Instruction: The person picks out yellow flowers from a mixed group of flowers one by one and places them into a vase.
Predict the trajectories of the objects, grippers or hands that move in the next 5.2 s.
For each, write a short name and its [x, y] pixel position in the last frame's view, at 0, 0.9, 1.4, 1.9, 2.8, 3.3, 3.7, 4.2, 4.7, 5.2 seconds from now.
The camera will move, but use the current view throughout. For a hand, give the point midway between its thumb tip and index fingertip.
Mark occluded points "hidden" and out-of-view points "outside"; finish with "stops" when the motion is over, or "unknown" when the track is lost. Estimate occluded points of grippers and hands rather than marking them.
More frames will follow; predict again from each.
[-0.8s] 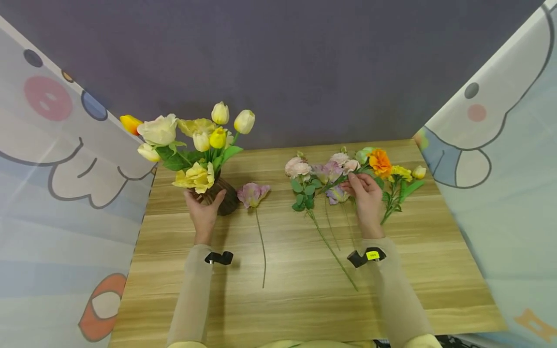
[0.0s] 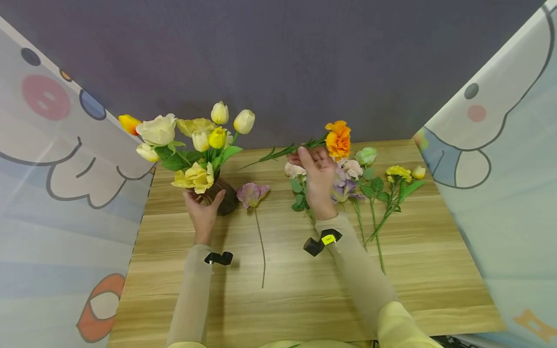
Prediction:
orange carnation: [320, 144] [264, 147] [242, 163] stops
yellow carnation: [396, 184] [396, 184] [396, 184] [396, 184] [396, 184] [396, 184] [396, 184] [401, 184] [402, 183] [409, 178]
right hand: [304, 154] [244, 156] [224, 182] [261, 195] [336, 197] [363, 202] [380, 206] [397, 211] [399, 211] [401, 206]

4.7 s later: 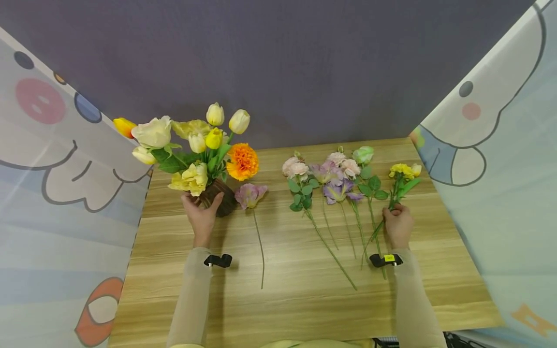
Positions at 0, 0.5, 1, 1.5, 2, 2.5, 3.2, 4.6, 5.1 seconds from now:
yellow carnation: [399, 182] [406, 177] [407, 153] [400, 154] [379, 157] [369, 159] [350, 157] hidden [219, 191]
right hand: [396, 209] [398, 205] [386, 188] [359, 179] [330, 173] [314, 161] [292, 157] unknown

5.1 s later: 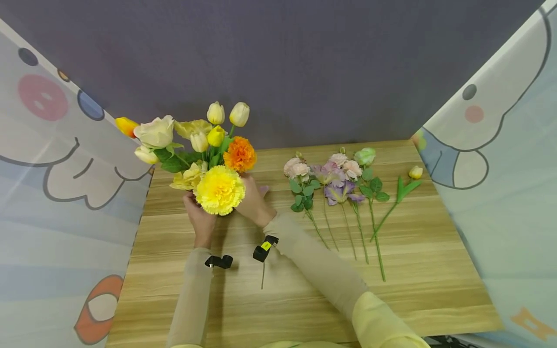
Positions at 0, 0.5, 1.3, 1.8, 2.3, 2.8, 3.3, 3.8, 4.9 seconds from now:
yellow carnation: [220, 190] [210, 181] [232, 152] stops
pale yellow tulip: [401, 194] [401, 194] [401, 194] [401, 194] [401, 194] [402, 194] [401, 194] [397, 195] [372, 170]
right hand: [217, 185] [214, 181] [272, 191] [333, 189] [378, 195] [402, 204] [399, 207] [398, 210] [364, 184]

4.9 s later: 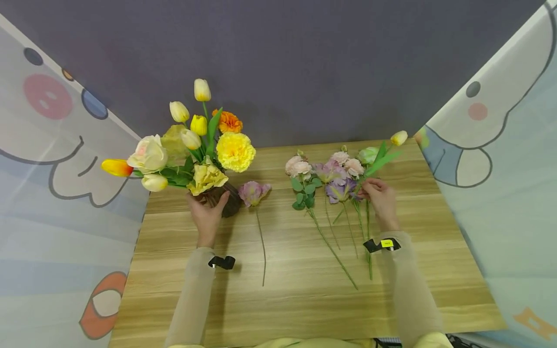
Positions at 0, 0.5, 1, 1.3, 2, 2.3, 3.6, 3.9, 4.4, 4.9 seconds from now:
pale yellow tulip: [372, 169] [348, 157] [333, 143] [322, 142] [300, 137] [292, 137] [246, 158] [246, 157] [244, 157] [239, 155]
right hand: [365, 182] [335, 170] [313, 155] [301, 149] [275, 146] [267, 148] [222, 169] [224, 166] [223, 171] [235, 181]

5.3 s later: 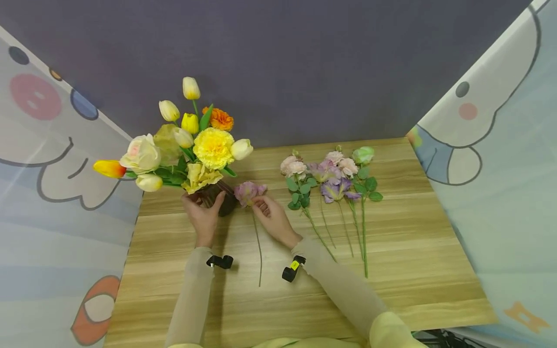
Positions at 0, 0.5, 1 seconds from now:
right hand: [249, 207] [250, 241] [269, 244]

